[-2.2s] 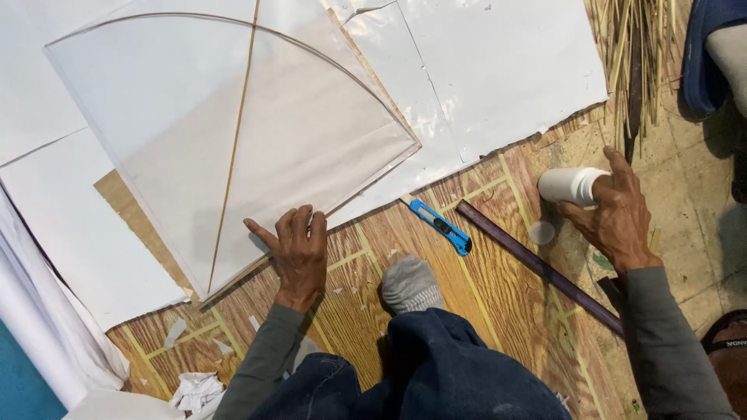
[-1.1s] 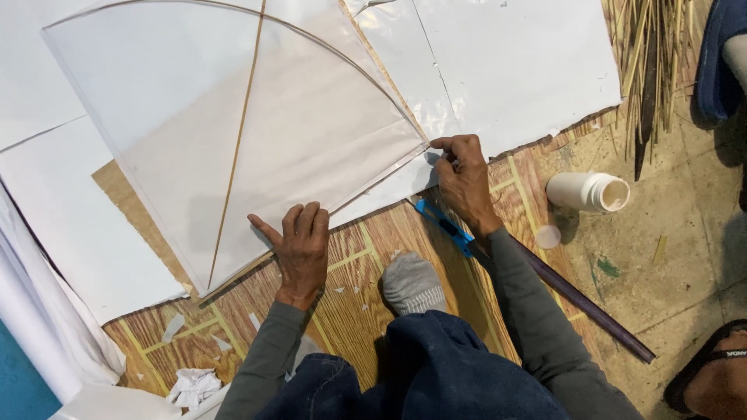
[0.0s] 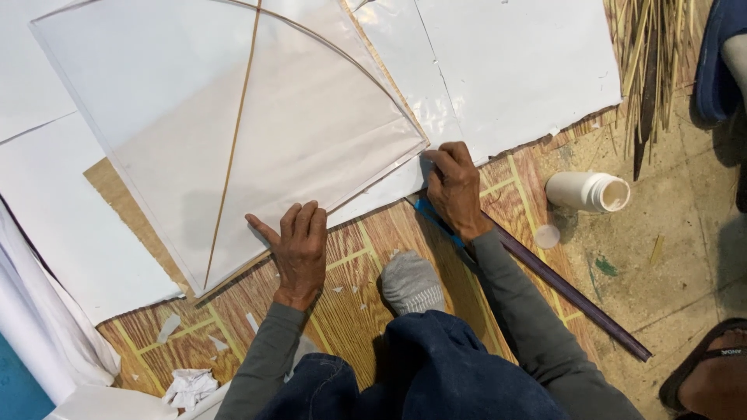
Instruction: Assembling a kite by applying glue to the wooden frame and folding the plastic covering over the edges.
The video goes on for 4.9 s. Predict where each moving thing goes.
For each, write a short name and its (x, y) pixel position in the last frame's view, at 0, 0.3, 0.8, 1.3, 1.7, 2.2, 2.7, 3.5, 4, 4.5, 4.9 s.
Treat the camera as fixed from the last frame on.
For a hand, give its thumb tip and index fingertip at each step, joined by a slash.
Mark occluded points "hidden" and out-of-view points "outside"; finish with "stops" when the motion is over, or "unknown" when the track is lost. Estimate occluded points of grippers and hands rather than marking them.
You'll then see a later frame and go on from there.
long dark purple-brown rod: (560, 285) (560, 285) (560, 285) (560, 285) (555, 279) (577, 318) (661, 310) (568, 302) (567, 288) stops
right hand: (440, 167)/(424, 159) (426, 171)/(411, 158) (391, 198)/(369, 179) (444, 169)/(432, 144) (478, 231)/(486, 196) (499, 249)/(509, 208) (566, 271)/(563, 230) (489, 256)/(487, 209) (445, 185)/(442, 158) (418, 179)/(406, 160) (421, 176)/(410, 156)

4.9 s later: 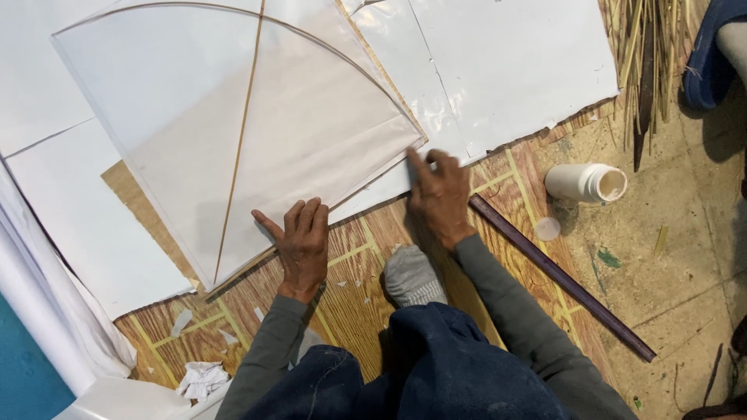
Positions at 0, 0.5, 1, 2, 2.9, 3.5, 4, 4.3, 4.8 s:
right hand: (420, 172)/(408, 152) (582, 197)/(614, 186) (566, 197)/(601, 193) (504, 238)/(508, 207) (723, 279)/(724, 233) (485, 243)/(500, 199) (378, 213)/(362, 181) (378, 216)/(356, 190) (360, 242)/(341, 200)

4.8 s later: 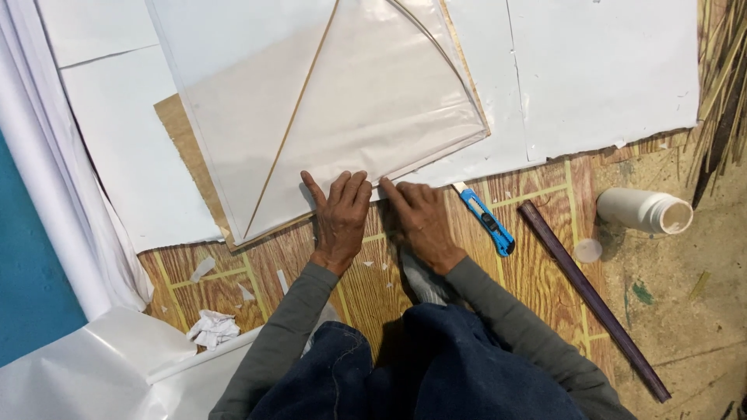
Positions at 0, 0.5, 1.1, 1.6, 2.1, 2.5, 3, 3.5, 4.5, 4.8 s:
left hand: (366, 192)/(367, 184) (366, 194)/(368, 187) (366, 195)/(367, 188) (366, 194)/(367, 187) (368, 195)/(368, 187) (367, 193)/(368, 185) (367, 195)/(368, 187) (368, 193)/(368, 186) (365, 187)/(364, 183) (382, 169)/(386, 166)
right hand: (393, 227)/(385, 180) (428, 201)/(414, 162) (493, 175)/(479, 137) (477, 173)/(466, 142) (445, 187)/(434, 163) (397, 208)/(385, 179) (490, 172)/(480, 141) (409, 197)/(396, 175) (640, 234)/(673, 229) (623, 223)/(710, 182)

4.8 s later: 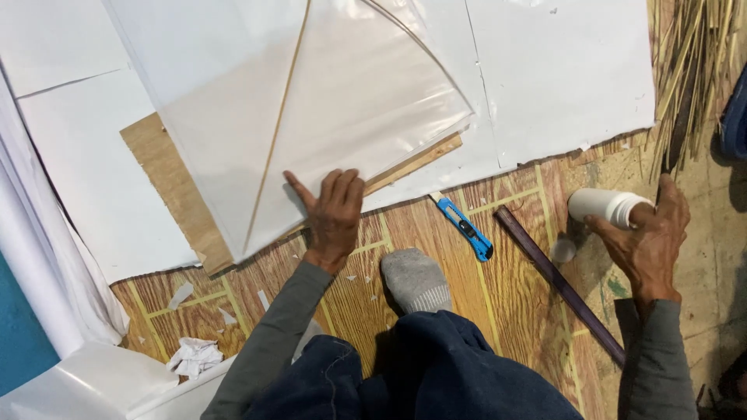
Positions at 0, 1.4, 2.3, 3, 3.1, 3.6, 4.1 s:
left hand: (358, 180)/(361, 177) (344, 203)/(339, 200) stops
right hand: (592, 220)/(668, 177) (377, 210)/(357, 186) (432, 155)/(431, 131) (403, 173)/(402, 151) (380, 193)/(379, 170) (371, 197)/(370, 172) (427, 155)/(425, 135)

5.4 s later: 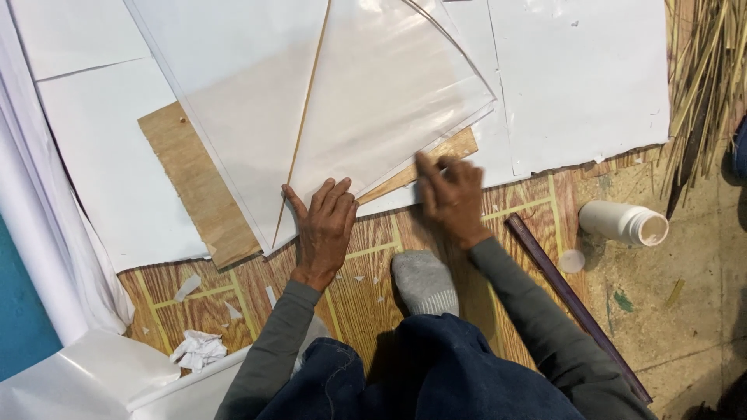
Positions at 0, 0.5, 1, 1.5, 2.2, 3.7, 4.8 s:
translucent plastic kite with bamboo frame: (307, 97) (309, 91) (304, 87) (301, 61) stops
left hand: (356, 203)/(352, 200) (352, 204)/(350, 201) (356, 177)/(355, 179) (314, 176)/(315, 163) (325, 196)/(316, 167) stops
right hand: (421, 178)/(418, 156) (574, 163)/(613, 152) (609, 233)/(638, 236) (599, 226)/(643, 230) (395, 176)/(384, 150) (365, 180)/(361, 159) (356, 192)/(351, 167)

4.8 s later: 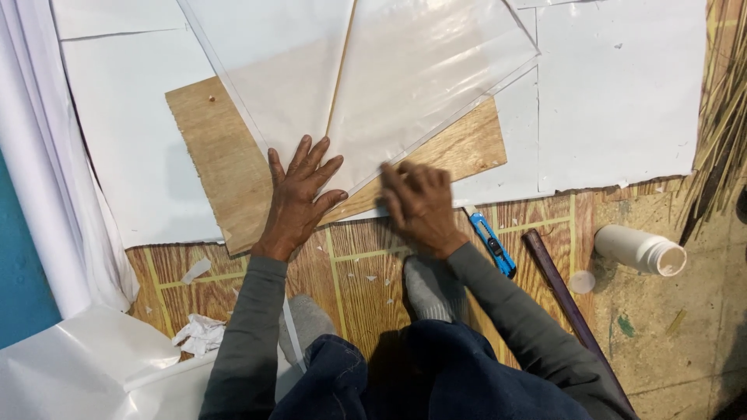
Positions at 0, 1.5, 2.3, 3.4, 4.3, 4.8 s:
right hand: (382, 192)/(380, 166) (626, 260)/(663, 269) (445, 155)/(436, 135) (396, 192)/(385, 170) (369, 202)/(366, 179) (414, 171)/(413, 147)

